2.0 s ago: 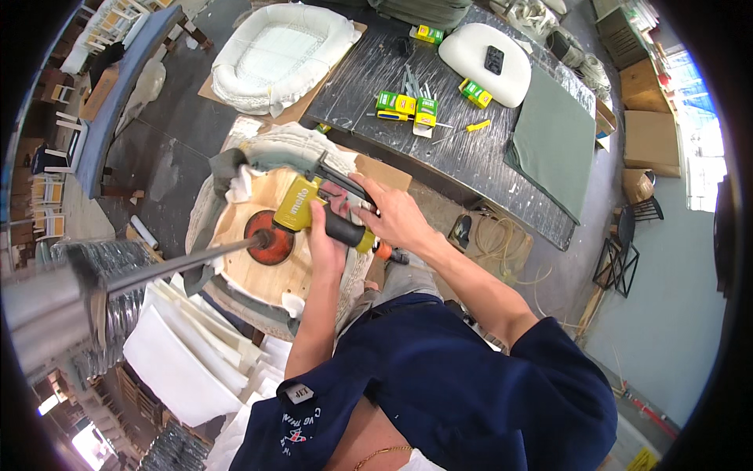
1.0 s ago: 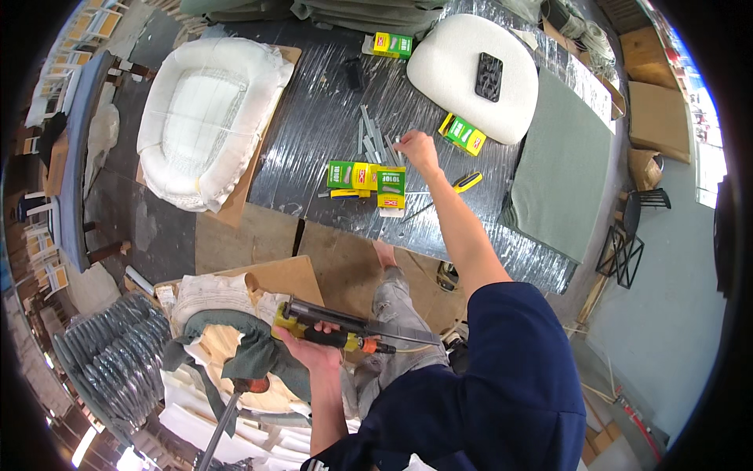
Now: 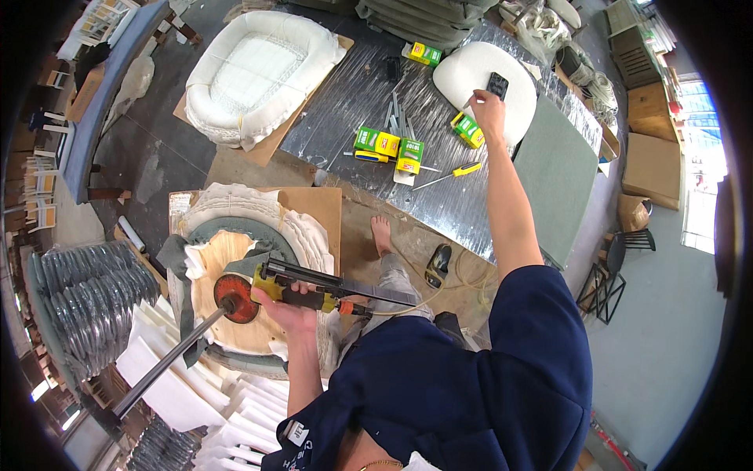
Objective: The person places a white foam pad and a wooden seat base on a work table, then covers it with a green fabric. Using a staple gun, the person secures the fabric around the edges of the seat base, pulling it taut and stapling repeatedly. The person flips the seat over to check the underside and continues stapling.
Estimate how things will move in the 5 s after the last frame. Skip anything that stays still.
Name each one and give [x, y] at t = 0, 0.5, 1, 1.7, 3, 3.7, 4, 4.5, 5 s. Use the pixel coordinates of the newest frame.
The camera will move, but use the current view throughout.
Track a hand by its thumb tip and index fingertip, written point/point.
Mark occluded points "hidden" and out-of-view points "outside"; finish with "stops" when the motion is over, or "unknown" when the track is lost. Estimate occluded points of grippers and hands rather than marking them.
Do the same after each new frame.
yellow and black pneumatic staple gun: [300, 288] [266, 325] [254, 393] [274, 397] [324, 302] [308, 283] [308, 295] [334, 278] [320, 284]
strip of metal staples: [468, 104] [272, 269] [276, 349] [282, 383] hidden hidden hidden hidden hidden
green upholstered seat with plywood base: [235, 294] [235, 294] [235, 294] [235, 294] [235, 294] [244, 295] [247, 293] [245, 306] [246, 301]
left hand: [247, 291]/[283, 276] [234, 309]/[262, 285] [230, 357]/[254, 338] [246, 358]/[269, 349] [292, 318]/[287, 301] [289, 266]/[281, 272] [290, 265]/[283, 269] [341, 328]/[311, 311] [344, 329]/[312, 310]
right hand: [472, 95]/[476, 89] [308, 254]/[307, 236] [302, 352]/[302, 339] [302, 389]/[309, 379] [329, 314]/[325, 288] [314, 299]/[312, 278] [316, 307]/[311, 287] [335, 293]/[338, 285] [329, 298]/[334, 281]

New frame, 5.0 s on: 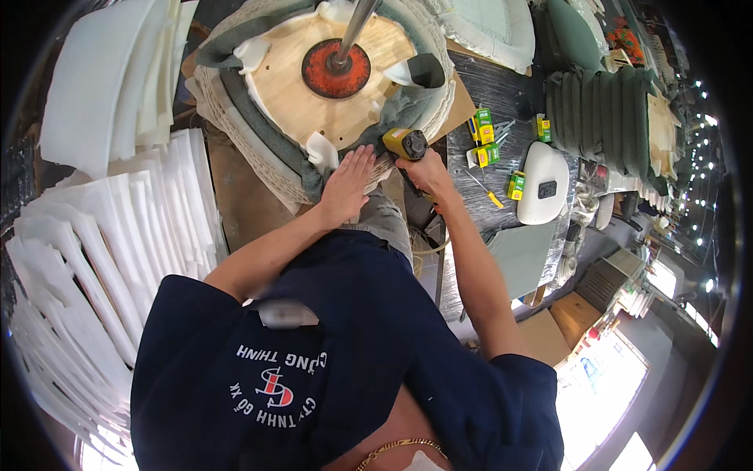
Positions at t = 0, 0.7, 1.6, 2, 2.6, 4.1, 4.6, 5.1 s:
yellow and black pneumatic staple gun: [407, 147] [382, 170] [458, 204] [474, 211] [477, 222] stops
green upholstered seat with plywood base: [329, 82] [327, 89] [324, 75] [316, 69] [330, 76] [148, 118] [275, 121] [281, 109]
left hand: [369, 196]/[374, 155] [319, 200]/[333, 180] [335, 193]/[344, 181] [356, 181]/[363, 168] [396, 188]/[400, 163] [76, 221]/[80, 204] [197, 175]/[192, 169] [217, 177]/[194, 172]
right hand: [400, 163]/[408, 157] [376, 184]/[387, 180] [443, 211]/[457, 201] [455, 217]/[476, 213] [416, 144]/[417, 128] [342, 5]/[325, 5] [415, 107]/[423, 97] [249, 191]/[248, 161]

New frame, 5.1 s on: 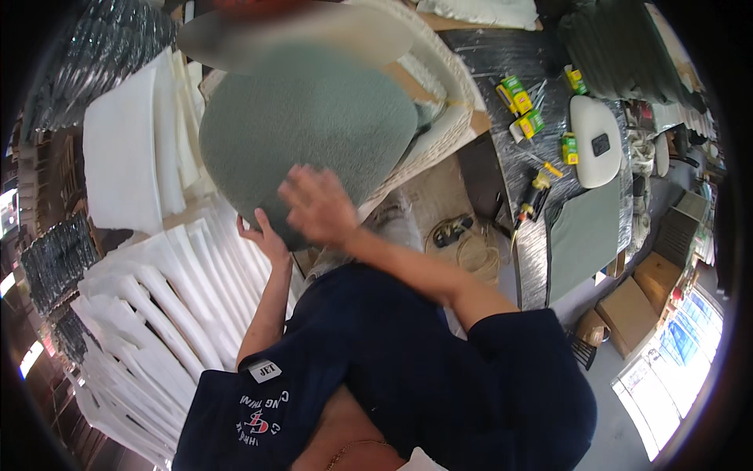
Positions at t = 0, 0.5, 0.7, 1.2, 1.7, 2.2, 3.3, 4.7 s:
green upholstered seat with plywood base: [308, 135] [285, 133] [285, 135] [281, 132] [297, 139] [338, 113] outside hidden
green fabric sheet: [584, 239] [584, 239] [584, 239] [584, 239] [584, 239] [584, 239] [584, 239] [596, 202]
left hand: [263, 213]/[242, 214] [240, 159]/[205, 169] [245, 159]/[207, 167] [241, 155]/[204, 152] [206, 120]/[206, 124] [212, 140]/[222, 134] [403, 24]/[399, 19] [345, 7]/[335, 17]
right hand: [293, 219]/[284, 191] [320, 57]/[339, 33] [255, 58]/[280, 29] [215, 159]/[203, 148] [340, 94]/[344, 66] [461, 105]/[459, 89] outside [557, 203]/[560, 213]

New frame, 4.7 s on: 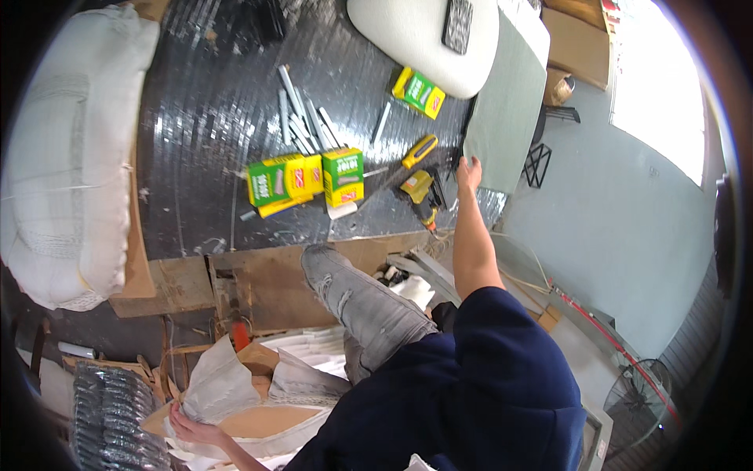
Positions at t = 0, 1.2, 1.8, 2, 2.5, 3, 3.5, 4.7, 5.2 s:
green fabric sheet: [508, 106] [532, 362] outside outside outside outside outside [262, 390] [266, 387]
left hand: [175, 413]/[175, 403] [391, 461]/[381, 445] outside outside outside outside outside [295, 430]/[286, 418] [294, 431]/[289, 419]
right hand: [462, 156]/[472, 155] [465, 404]/[469, 399] outside outside outside outside unknown

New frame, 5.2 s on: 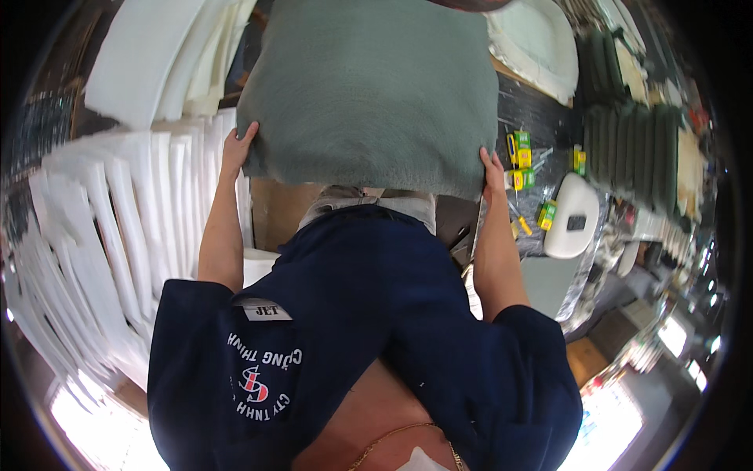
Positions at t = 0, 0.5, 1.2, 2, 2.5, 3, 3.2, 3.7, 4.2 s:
green fabric sheet: [371, 100] [386, 81] stops
wooden seat base with white foam pad: [260, 299] [260, 299] [280, 290] [271, 335] [163, 318] [155, 175] [169, 96] [239, 27] [326, 51]
left hand: [257, 124]/[248, 131] [320, 251]/[326, 254] [293, 272]/[284, 283] [254, 377]/[252, 371] [84, 414]/[65, 393] [215, 306]/[212, 297] [163, 236]/[158, 217] [160, 183]/[151, 155] [212, 181]/[225, 159]
right hand: [482, 149]/[484, 146] [483, 222]/[485, 227] [448, 248]/[449, 250] [313, 271]/[294, 254] [270, 334]/[236, 326] [216, 166]/[193, 154] [227, 115]/[210, 102] [300, 120]/[289, 118] [463, 85]/[440, 69]

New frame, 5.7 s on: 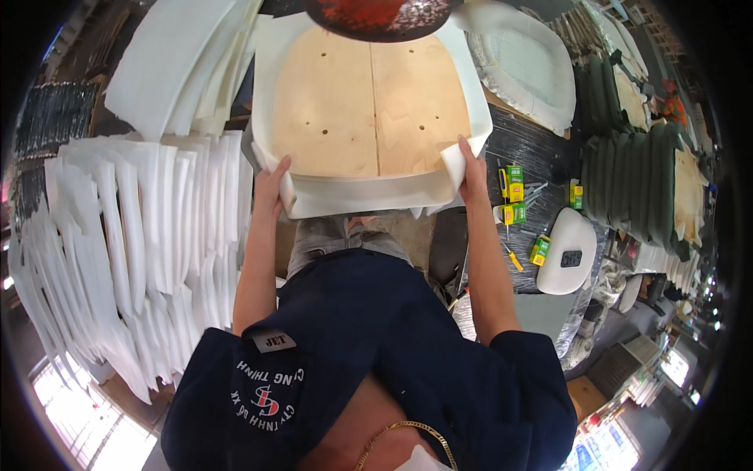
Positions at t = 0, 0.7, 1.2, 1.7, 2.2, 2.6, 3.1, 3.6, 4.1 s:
left hand: [289, 155]/[289, 155] [282, 154]/[283, 160] [285, 157]/[275, 163] [272, 87]/[252, 89] [266, 85]/[248, 86] [264, 85]/[248, 85] [266, 87]/[250, 87] stops
right hand: [463, 141]/[456, 142] [457, 149]/[450, 156] [452, 152]/[452, 160] [455, 108]/[476, 117] [454, 110]/[471, 118] [454, 113]/[471, 118] [456, 117]/[472, 120] stops

